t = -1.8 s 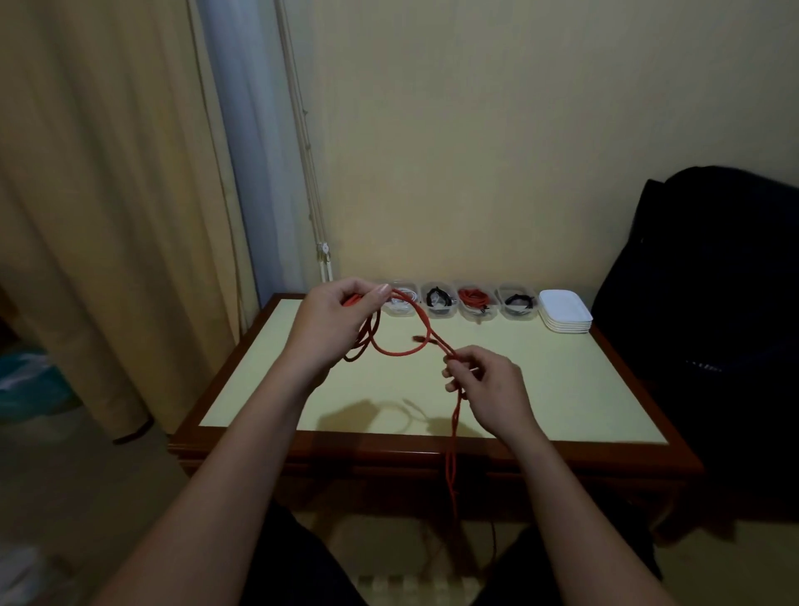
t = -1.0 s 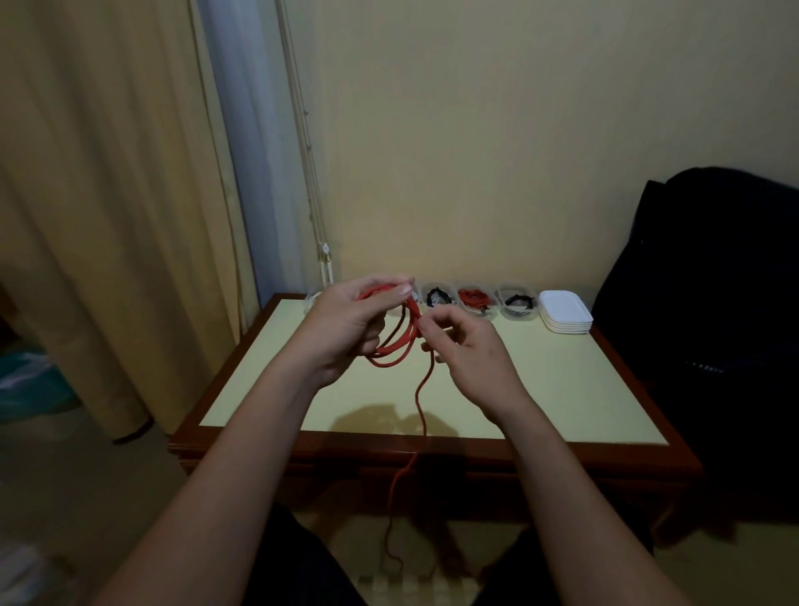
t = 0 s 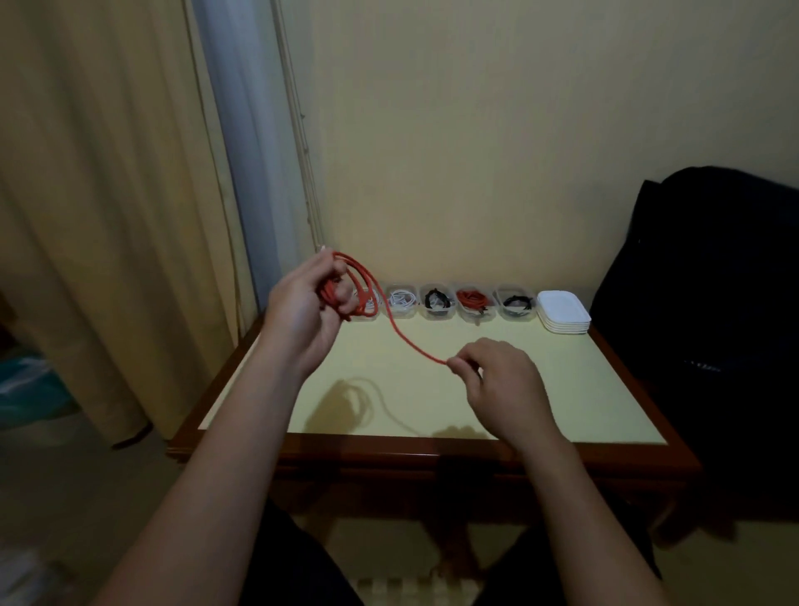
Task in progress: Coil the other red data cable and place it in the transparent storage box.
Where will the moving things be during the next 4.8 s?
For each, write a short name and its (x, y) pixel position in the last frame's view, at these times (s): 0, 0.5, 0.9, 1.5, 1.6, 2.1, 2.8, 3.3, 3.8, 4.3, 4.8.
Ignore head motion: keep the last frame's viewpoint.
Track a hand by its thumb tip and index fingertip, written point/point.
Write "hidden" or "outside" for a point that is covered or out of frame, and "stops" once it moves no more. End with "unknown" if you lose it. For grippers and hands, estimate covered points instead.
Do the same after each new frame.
red data cable: (350, 285) (427, 352) (440, 350) (432, 333) (406, 319) (303, 274) (413, 350) (430, 359) (430, 357) (384, 330) (318, 302)
left hand: (333, 258)/(343, 258) (418, 318)/(438, 307) (432, 318)/(449, 304) (408, 289)/(435, 285) (381, 280)/(407, 273) (270, 255)/(283, 238) (406, 318)/(410, 289) (417, 308)/(440, 295) (417, 314)/(438, 299) (357, 289)/(378, 285) (293, 282)/(295, 266)
right hand: (450, 359)/(456, 371) (459, 297)/(452, 315) (441, 323)/(427, 325) (432, 304)/(429, 308) (444, 296)/(440, 305) (481, 312)/(480, 317) (449, 321)/(441, 338) (452, 309)/(428, 332) (453, 306)/(427, 333) (458, 323)/(451, 342) (481, 359)/(479, 365)

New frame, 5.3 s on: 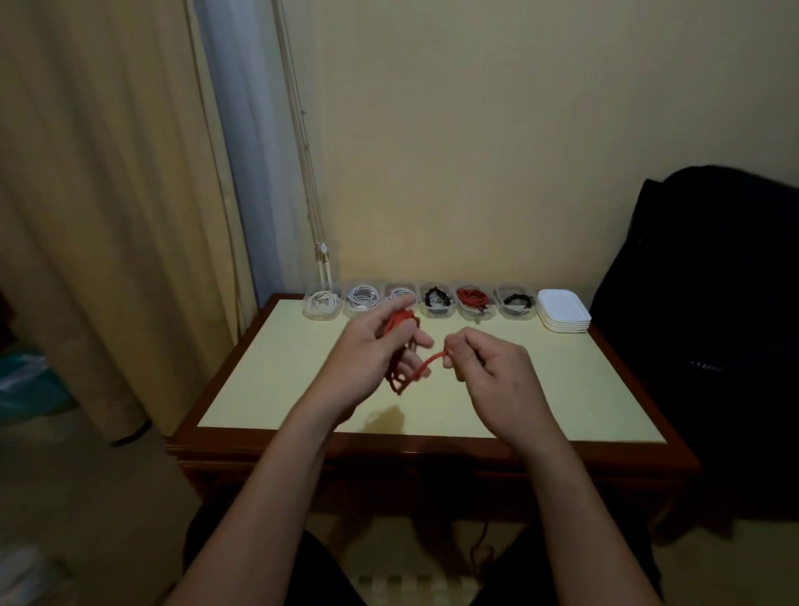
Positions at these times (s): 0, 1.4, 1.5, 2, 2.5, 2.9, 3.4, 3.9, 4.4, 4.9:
red data cable: (402, 352) (372, 318) (347, 309) (353, 325) (438, 381) (440, 364) (409, 345) (334, 304) (400, 353) (435, 376)
left hand: (410, 323)/(417, 297) (349, 284)/(362, 273) (323, 279)/(332, 269) (355, 288)/(349, 275) (441, 326)/(464, 333) (433, 299)/(461, 318) (384, 286)/(414, 284) (301, 271)/(313, 258) (409, 319)/(426, 307) (432, 325)/(461, 316)
right hand: (451, 336)/(447, 368) (476, 333)/(474, 346) (479, 338)/(482, 349) (433, 369)/(435, 396) (455, 316)/(460, 345) (477, 308)/(440, 338) (483, 319)/(476, 356) (485, 371)/(487, 382) (461, 331)/(459, 362) (452, 323)/(443, 365)

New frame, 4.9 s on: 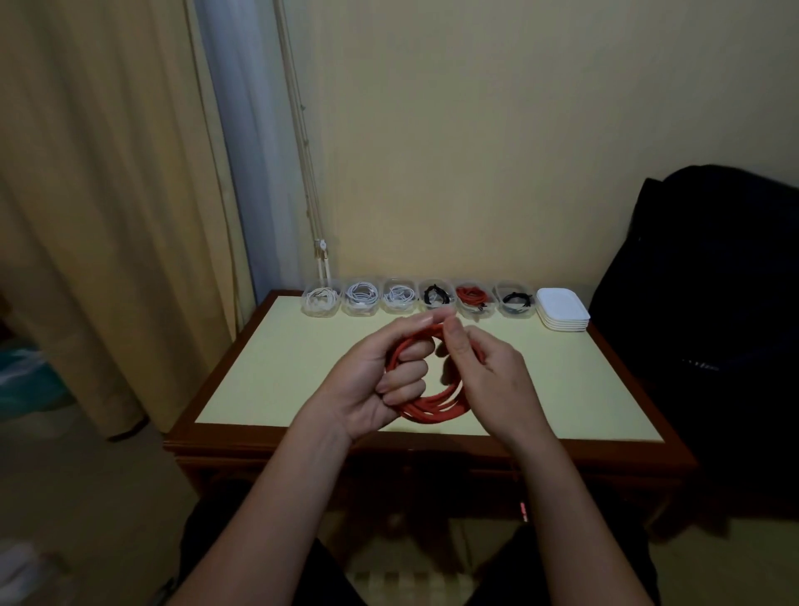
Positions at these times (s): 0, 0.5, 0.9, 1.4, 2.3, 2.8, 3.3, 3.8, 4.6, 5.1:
red data cable: (434, 374) (430, 362) (357, 317) (363, 320) (423, 361) (419, 353) (366, 315) (380, 322) (402, 325) (432, 340)
left hand: (431, 322)/(461, 313) (411, 297)/(446, 303) (320, 268)/(344, 268) (336, 278)/(344, 275) (410, 311)/(424, 309) (407, 305)/(421, 304) (336, 267)/(350, 258) (340, 269)/(360, 264) (359, 283)/(382, 275) (397, 300)/(415, 289)
right hand: (451, 320)/(443, 363) (467, 311)/(453, 354) (481, 367)/(472, 374) (475, 390)/(472, 389) (450, 326)/(414, 346) (415, 372)/(413, 371) (495, 378)/(486, 381) (478, 402)/(473, 396) (429, 345)/(417, 339) (417, 342)/(415, 343)

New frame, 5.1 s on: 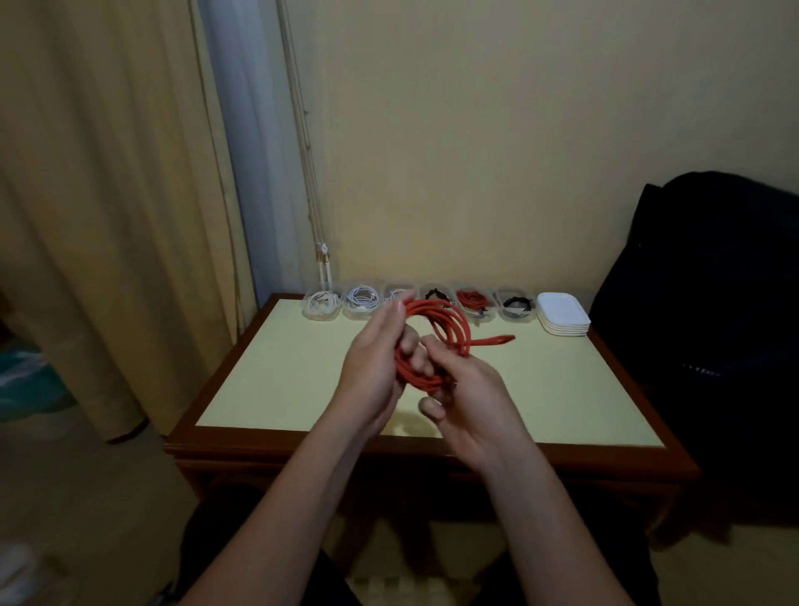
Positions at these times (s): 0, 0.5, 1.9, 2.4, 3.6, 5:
red data cable: (433, 345) (421, 372) (404, 335) (411, 338) (382, 337) (408, 322)
left hand: (399, 305)/(416, 294) (412, 321)/(425, 328) (379, 295)/(393, 294) (386, 296)/(396, 291) (358, 295)/(367, 296) (366, 286)/(384, 283)
right hand: (418, 346)/(416, 348) (438, 376)/(428, 396) (444, 370)/(444, 362) (422, 379)/(410, 345) (492, 374)/(479, 379) (436, 352)/(418, 333)

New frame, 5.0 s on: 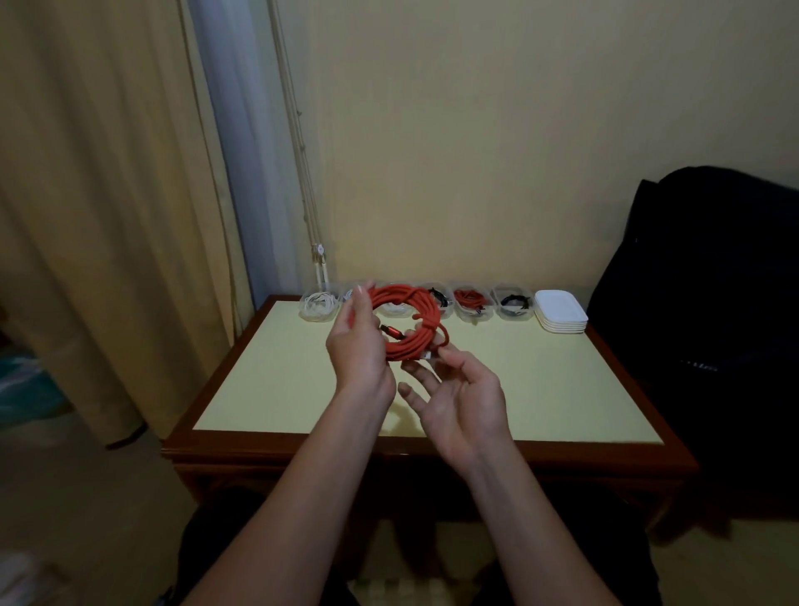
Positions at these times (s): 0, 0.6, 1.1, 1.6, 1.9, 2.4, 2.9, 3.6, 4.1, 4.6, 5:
red data cable: (403, 322) (410, 333) (414, 336) (401, 329) (393, 327) (369, 333) (397, 338) (404, 329) (401, 327) (428, 346) (415, 357)
left hand: (360, 287)/(379, 284) (366, 304)/(385, 295) (371, 302)/(391, 295) (359, 305)/(375, 295) (354, 296)/(371, 288) (336, 291)/(353, 290) (356, 309)/(374, 301) (359, 299)/(378, 293) (350, 302)/(372, 293) (393, 304)/(414, 300) (401, 310)/(421, 316)
right hand: (432, 352)/(413, 333) (444, 344)/(424, 341) (443, 356)/(438, 354) (426, 355)/(421, 341) (404, 355)/(416, 351) (474, 391)/(462, 391) (433, 384)/(434, 383) (424, 355)/(419, 343) (431, 353)/(410, 339) (406, 361)/(423, 349) (410, 380)/(413, 383)

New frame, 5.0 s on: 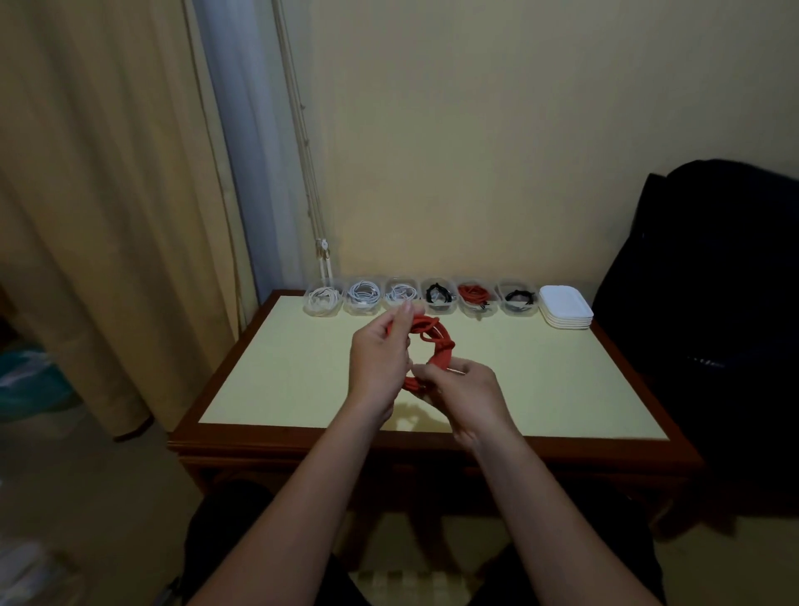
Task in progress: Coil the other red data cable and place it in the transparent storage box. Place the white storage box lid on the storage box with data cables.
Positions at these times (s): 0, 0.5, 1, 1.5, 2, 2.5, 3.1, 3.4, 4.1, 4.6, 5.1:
red data cable: (419, 351) (407, 345) (402, 336) (453, 344) (491, 340) (524, 309) (516, 297) (513, 302) (501, 345) (440, 351) (446, 343)
transparent storage box with black cable: (517, 297) (517, 297) (517, 297) (517, 297) (517, 297) (517, 297) (517, 297) (515, 299) (499, 341) (441, 346) (446, 339)
left hand: (406, 304)/(425, 310) (393, 294)/(417, 306) (356, 300)/(385, 302) (416, 318)/(437, 318) (461, 317)/(483, 331) (473, 357)/(458, 340) (474, 346)/(457, 328) (474, 344)/(458, 326) (457, 349)/(440, 329) (442, 363)/(416, 333) (441, 357)/(419, 325)
right hand: (414, 375)/(417, 377) (416, 357)/(417, 378) (479, 377)/(472, 400) (476, 362)/(470, 357) (502, 347)/(495, 347) (533, 299)/(532, 296) (529, 296)/(526, 299) (518, 292)/(524, 299) (502, 348)/(507, 342) (455, 350)/(456, 339) (553, 322)/(560, 315)

